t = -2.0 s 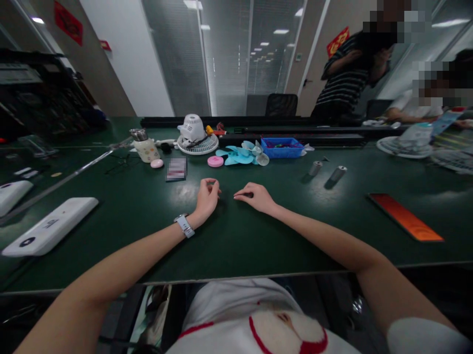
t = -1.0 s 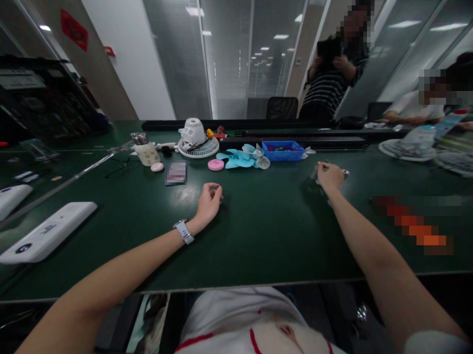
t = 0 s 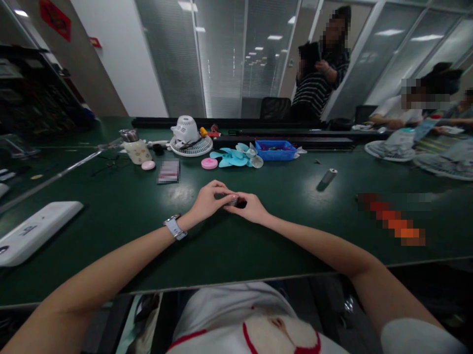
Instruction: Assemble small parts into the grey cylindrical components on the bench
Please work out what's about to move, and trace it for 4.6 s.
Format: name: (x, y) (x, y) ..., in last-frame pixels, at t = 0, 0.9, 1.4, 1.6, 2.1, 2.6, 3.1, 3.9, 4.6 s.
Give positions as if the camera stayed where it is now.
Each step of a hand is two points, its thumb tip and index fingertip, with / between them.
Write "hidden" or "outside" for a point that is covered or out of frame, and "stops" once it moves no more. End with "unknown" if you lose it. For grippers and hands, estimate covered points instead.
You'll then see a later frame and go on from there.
grey metal cylinder: (236, 201) (297, 161) (304, 168) (306, 171) (306, 171) (306, 171) (306, 171) (237, 196) (236, 202)
tiny dark insert part: hidden (230, 205) (227, 205) hidden hidden hidden hidden hidden (232, 196)
left hand: (235, 196)/(236, 195) (230, 204)/(231, 204) (207, 181)/(210, 184) (207, 181)/(209, 185) (209, 183)/(211, 186) (210, 184)/(211, 186) (211, 184)/(212, 187) (231, 197)/(234, 191) (231, 193)/(232, 194)
right hand: (226, 210)/(228, 202) (288, 162)/(291, 162) (280, 167)/(289, 158) (226, 205)/(225, 194) (297, 157)/(297, 156) (310, 162)/(312, 162) (309, 162)/(310, 164) (233, 206)/(231, 194) (229, 214)/(228, 203)

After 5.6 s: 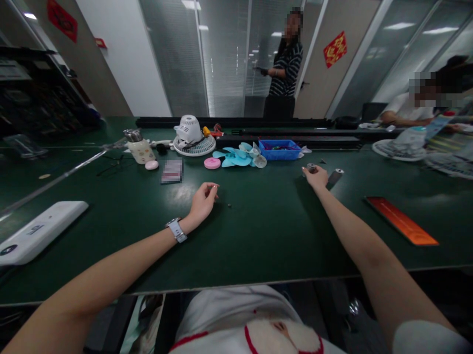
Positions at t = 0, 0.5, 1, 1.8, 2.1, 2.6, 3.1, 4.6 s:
grey metal cylinder: (310, 171) (308, 171) (308, 171) (308, 171) (310, 169) (240, 198) (240, 201) (311, 170)
tiny dark insert part: (229, 206) (229, 206) hidden hidden hidden hidden (237, 189) (230, 204)
left hand: (217, 186)/(218, 187) (214, 185)/(214, 186) (216, 186)/(215, 186) (217, 187)/(215, 186) (218, 188)/(215, 186) (235, 199)/(236, 191) (234, 189)/(235, 188) (217, 188)/(220, 187)
right hand: (303, 169)/(309, 168) (228, 208)/(227, 198) (302, 156)/(301, 156) (313, 163)/(312, 163) (303, 169)/(310, 168) (236, 207)/(234, 197) (234, 212)/(234, 201) (229, 208)/(228, 198)

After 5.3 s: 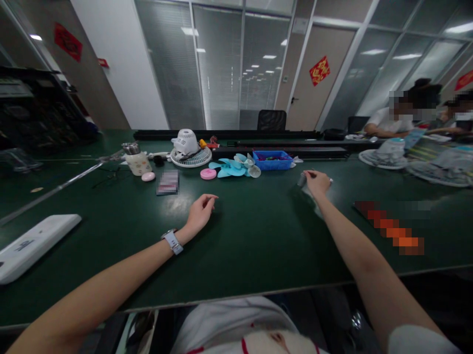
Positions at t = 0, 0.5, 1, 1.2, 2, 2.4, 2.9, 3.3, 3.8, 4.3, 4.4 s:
grey metal cylinder: (302, 179) (302, 179) (304, 178) (279, 176) (238, 211) (236, 210) (294, 176) (299, 179) stops
left hand: (214, 199)/(217, 198) (215, 200)/(218, 199) (213, 198)/(216, 197) (219, 199)/(220, 196) (239, 208)/(240, 204) (226, 206)/(228, 204) (221, 203)/(222, 200) (214, 199)/(215, 198) (211, 198)/(210, 195) stops
right hand: (307, 172)/(306, 171) (306, 171)/(307, 172) (297, 177)/(303, 177) (275, 179)/(278, 175) (232, 220)/(238, 213) (232, 221)/(236, 212) (288, 176)/(292, 175) (293, 180)/(302, 176) (228, 218)/(226, 210) (291, 169)/(290, 168) (304, 170)/(303, 170)

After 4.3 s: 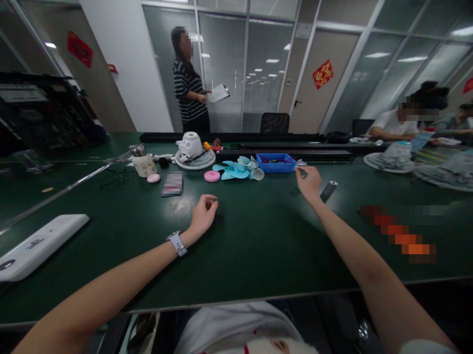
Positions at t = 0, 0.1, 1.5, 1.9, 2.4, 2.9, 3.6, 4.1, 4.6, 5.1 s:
grey metal cylinder: (302, 178) (302, 178) (239, 208) (236, 213) (274, 180) (300, 181) stops
left hand: (216, 202)/(215, 199) (217, 201)/(215, 199) (233, 208)/(234, 201) (231, 204)/(233, 203) (230, 216)/(232, 216) (214, 198)/(219, 199) stops
right hand: (295, 171)/(294, 170) (308, 173)/(307, 173) (235, 215)/(235, 206) (232, 224)/(232, 212) (270, 182)/(273, 178) (295, 178)/(306, 171) (234, 215)/(233, 213) (305, 173)/(304, 174) (304, 175)/(303, 175) (296, 181)/(301, 179)

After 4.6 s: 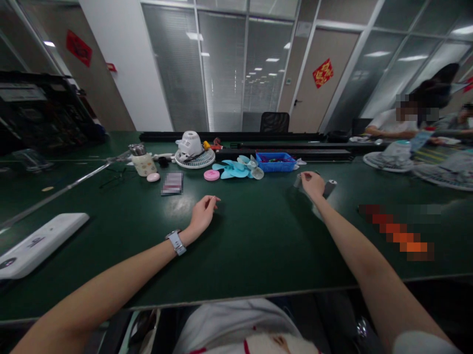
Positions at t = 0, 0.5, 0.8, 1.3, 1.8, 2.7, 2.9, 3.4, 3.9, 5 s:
grey metal cylinder: (299, 181) (301, 180) (282, 177) (238, 214) (240, 210) (292, 185) (301, 181) stops
tiny dark insert part: hidden hidden hidden hidden (229, 212) (229, 214) (229, 214) (252, 189) hidden hidden
left hand: (215, 198)/(219, 201) (215, 198)/(219, 201) (221, 200)/(223, 199) (237, 212)/(238, 210) (229, 211)/(230, 212) (217, 200)/(217, 199) stops
right hand: (303, 174)/(302, 175) (295, 181)/(300, 179) (276, 181)/(279, 177) (234, 226)/(232, 214) (236, 217)/(236, 207) (285, 178)/(295, 169) (240, 205)/(240, 196) (256, 189)/(255, 188) (304, 173)/(303, 172) (291, 176)/(296, 174)

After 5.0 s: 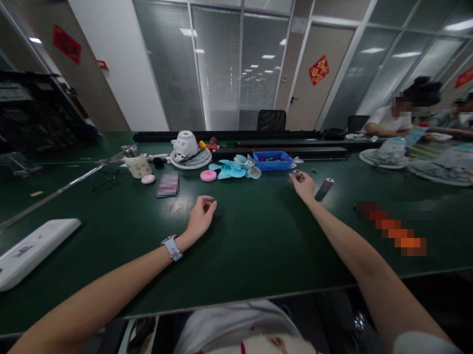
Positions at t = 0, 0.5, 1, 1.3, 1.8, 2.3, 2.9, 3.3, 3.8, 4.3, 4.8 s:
grey metal cylinder: (296, 177) (236, 213) (234, 213) (266, 181) (304, 179) (303, 180) (303, 180) (303, 180) (303, 180) (303, 180) (264, 182)
tiny dark insert part: hidden hidden (225, 206) (228, 215) (225, 215) (225, 215) hidden hidden hidden hidden hidden
left hand: (215, 202)/(212, 199) (232, 213)/(235, 208) (224, 207)/(225, 207) (226, 215)/(228, 215) (213, 201)/(215, 202) (213, 201)/(214, 202) (215, 202)/(215, 202) (215, 203)/(215, 202) (215, 203)/(215, 202) (216, 204)/(215, 202) (222, 204)/(221, 199)
right hand: (288, 175)/(293, 173) (231, 223)/(230, 213) (230, 224)/(231, 212) (264, 181)/(267, 177) (300, 178)/(308, 174) (224, 221)/(222, 212) (303, 168)/(303, 167) (304, 172)/(305, 172) (307, 172)/(307, 172) (303, 174)/(306, 172) (260, 186)/(263, 182)

